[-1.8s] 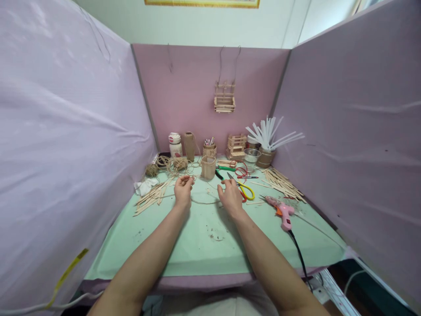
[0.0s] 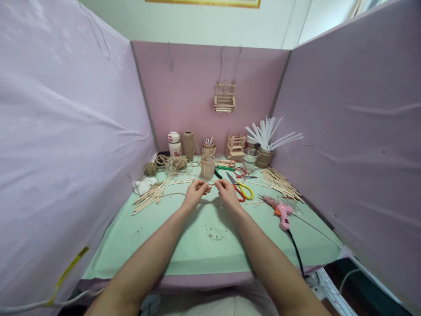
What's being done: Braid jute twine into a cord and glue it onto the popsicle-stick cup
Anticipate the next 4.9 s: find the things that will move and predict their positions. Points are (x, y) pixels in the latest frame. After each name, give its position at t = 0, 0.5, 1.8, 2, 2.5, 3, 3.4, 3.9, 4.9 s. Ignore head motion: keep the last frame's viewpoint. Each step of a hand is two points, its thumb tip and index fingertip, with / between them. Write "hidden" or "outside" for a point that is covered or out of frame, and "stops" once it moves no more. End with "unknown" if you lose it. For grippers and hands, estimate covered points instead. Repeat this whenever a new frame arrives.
left hand: (210, 183)/(208, 185) (211, 188)/(212, 188) (211, 186)/(210, 189) (211, 186)/(210, 188) (210, 187)/(210, 188) (210, 187)/(209, 189) (213, 189)/(213, 190) (215, 193)/(213, 197) (210, 185)/(209, 187)

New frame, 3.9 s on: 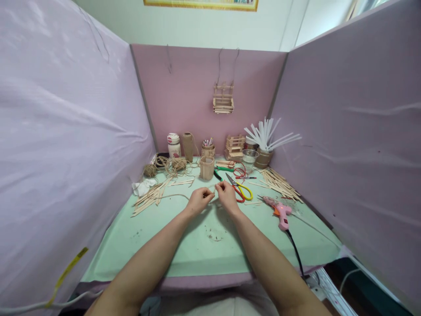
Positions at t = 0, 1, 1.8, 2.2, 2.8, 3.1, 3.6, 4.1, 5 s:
left hand: (214, 194)/(212, 198) (209, 186)/(208, 188) (216, 194)/(216, 194) (212, 188)/(212, 189) (211, 190)/(211, 190) (212, 190)/(212, 190) (212, 193)/(214, 192) (213, 190)/(213, 192) (210, 187)/(210, 187)

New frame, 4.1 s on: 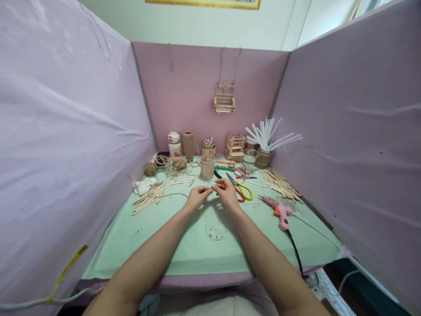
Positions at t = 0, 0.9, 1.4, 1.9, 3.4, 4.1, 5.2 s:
right hand: (213, 185)/(216, 182) (212, 186)/(213, 186) (213, 187)/(211, 188) (211, 188)/(211, 190) (214, 185)/(214, 188) stops

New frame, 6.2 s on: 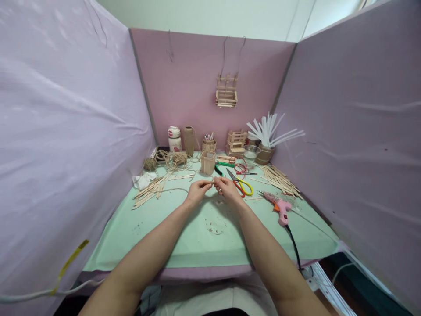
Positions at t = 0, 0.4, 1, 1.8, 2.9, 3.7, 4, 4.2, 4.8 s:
braided jute twine cord: (212, 184) (215, 188) (210, 194) (212, 185) (210, 185) stops

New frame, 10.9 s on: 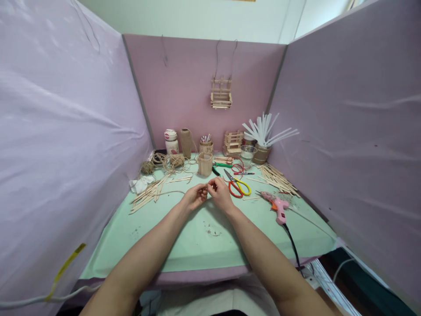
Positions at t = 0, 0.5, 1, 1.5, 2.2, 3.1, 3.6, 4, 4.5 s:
left hand: (208, 184)/(207, 187) (212, 188)/(211, 189) (215, 190)/(214, 192) (214, 188)/(214, 188) (214, 187)/(214, 189) (208, 185)/(210, 185) stops
right hand: (209, 185)/(209, 187) (211, 183)/(212, 186) (218, 177)/(219, 182) (214, 178)/(215, 182) (214, 179)/(216, 184) (211, 184)/(208, 185) (211, 181)/(213, 184) (211, 181)/(213, 184) (212, 182)/(217, 181)

